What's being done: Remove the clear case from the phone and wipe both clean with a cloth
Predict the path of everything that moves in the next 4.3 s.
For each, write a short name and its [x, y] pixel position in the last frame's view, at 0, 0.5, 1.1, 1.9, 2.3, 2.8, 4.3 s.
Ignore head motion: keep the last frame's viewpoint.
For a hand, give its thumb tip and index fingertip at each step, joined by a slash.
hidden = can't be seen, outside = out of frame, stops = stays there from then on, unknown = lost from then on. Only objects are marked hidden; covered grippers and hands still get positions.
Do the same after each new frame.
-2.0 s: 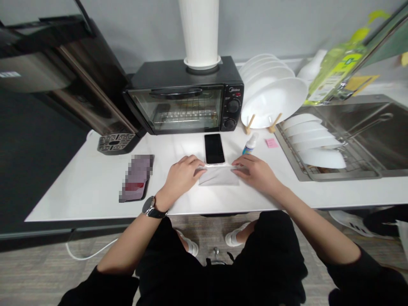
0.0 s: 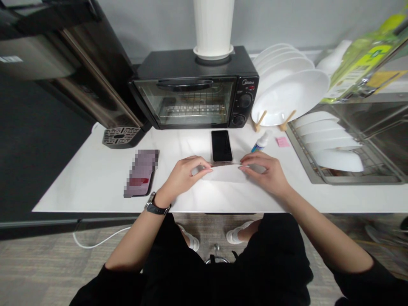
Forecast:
gray cleaning cloth: [225, 168] [225, 187] stops
small white and blue spray bottle: [259, 144] [259, 144] [259, 144] [259, 151] [263, 148] [262, 147] [234, 174]
left hand: [212, 171]/[209, 172] [209, 192]/[215, 175] [212, 187]/[215, 163] [230, 142]/[216, 162] [248, 144]/[247, 142] [246, 145]/[248, 145] [211, 134]/[218, 131]
right hand: [241, 168]/[242, 168] [238, 191]/[229, 180] [262, 157]/[262, 153] [249, 154]/[255, 156] [250, 147]/[255, 147] [250, 148]/[257, 142] [234, 176]/[225, 168]

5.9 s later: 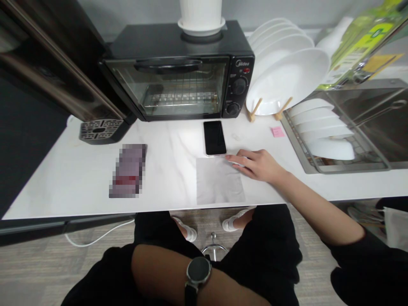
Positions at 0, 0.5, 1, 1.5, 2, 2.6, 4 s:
black smartphone: [215, 138] [215, 138] [215, 138] [215, 137] [211, 130] [205, 134] [215, 136]
clear phone case: [215, 139] [215, 139] [215, 139] [215, 140] [212, 132] [206, 136] [215, 138]
small white and blue spray bottle: [235, 162] [230, 162] [233, 164] [250, 148] [268, 127] stops
right hand: [235, 165]/[226, 156] [232, 166]/[222, 157] [233, 169]/[223, 166] [244, 155]/[241, 134] [274, 131]/[284, 114] [220, 127]/[218, 129] [235, 111]/[230, 133]

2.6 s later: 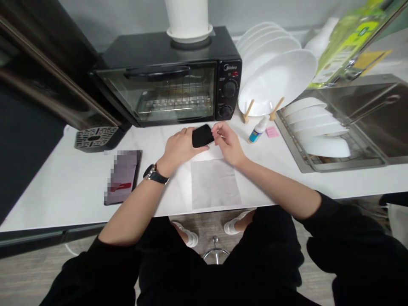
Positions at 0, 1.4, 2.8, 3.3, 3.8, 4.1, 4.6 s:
black smartphone: [199, 138] [208, 140] [203, 127] [203, 129] [180, 112] [201, 133] [207, 142]
clear phone case: [199, 139] [208, 142] [207, 133] [207, 135] [217, 139] [221, 145] [217, 148]
left hand: [206, 148]/[195, 134] [212, 153]/[208, 129] [210, 140]/[200, 115] [211, 139]/[203, 113] [195, 125]/[179, 92] [208, 142]/[205, 118] [212, 154]/[214, 136]
right hand: [213, 130]/[212, 132] [226, 114]/[224, 135] [220, 114]/[214, 128] [216, 118]/[212, 124] [230, 112]/[224, 123] [233, 115]/[228, 124] [222, 121]/[217, 129]

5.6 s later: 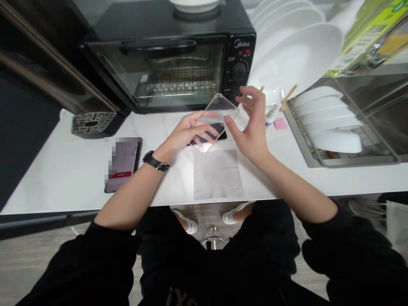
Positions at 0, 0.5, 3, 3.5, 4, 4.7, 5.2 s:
clear phone case: [214, 123] [212, 135] [205, 148] [204, 147] [204, 147] [210, 142] [213, 143]
gray cleaning cloth: [217, 174] [226, 172] [214, 138] [214, 139] [214, 138] [218, 133] [202, 151]
left hand: [213, 128]/[217, 116] [212, 139]/[220, 128] unknown
right hand: [226, 119]/[235, 99] [241, 168]/[239, 167] [205, 142]/[208, 141] [205, 141]/[208, 140] [205, 142]/[208, 140] [208, 135]/[211, 130] [204, 148]/[194, 152]

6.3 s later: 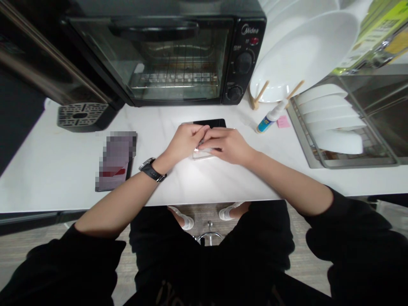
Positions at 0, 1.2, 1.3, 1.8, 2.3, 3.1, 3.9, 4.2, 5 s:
gray cleaning cloth: [203, 150] [218, 138] [209, 148] [205, 145] [224, 130] [200, 157] [225, 143] [226, 133] [195, 156]
left hand: [209, 127]/[203, 144] [209, 130]/[207, 144] [207, 131]/[203, 146] [207, 131]/[207, 143] [201, 129]/[208, 135] [217, 128]/[195, 149] [213, 125]/[194, 147] stops
right hand: [204, 149]/[198, 152] [213, 136]/[212, 140] [207, 143]/[204, 146] [212, 154]/[209, 159] [229, 127]/[223, 132] [201, 161]/[199, 161] [224, 146]/[224, 150] [229, 132]/[227, 136] [197, 159]/[197, 158]

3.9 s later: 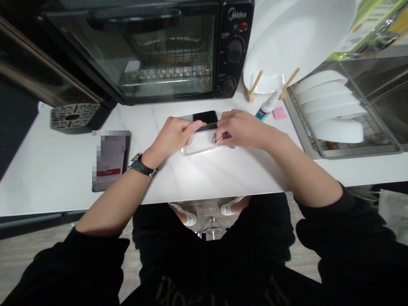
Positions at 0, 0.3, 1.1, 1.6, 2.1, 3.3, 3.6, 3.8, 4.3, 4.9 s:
clear phone case: [205, 140] [205, 140] [201, 144] [207, 141] hidden [208, 145] [207, 143] [207, 141] [202, 149] [205, 141]
gray cleaning cloth: [220, 138] [221, 128] [190, 153] [221, 139] [222, 127] [220, 144] [224, 129] [221, 129] [196, 154] [219, 142]
right hand: [219, 141]/[219, 145] [224, 127]/[222, 131] [192, 155]/[192, 155] [219, 141]/[221, 143] [225, 125]/[222, 129] [222, 143]/[222, 146] [228, 126]/[225, 129] [223, 127]/[220, 130] [195, 154]/[195, 153] [220, 141]/[219, 145]

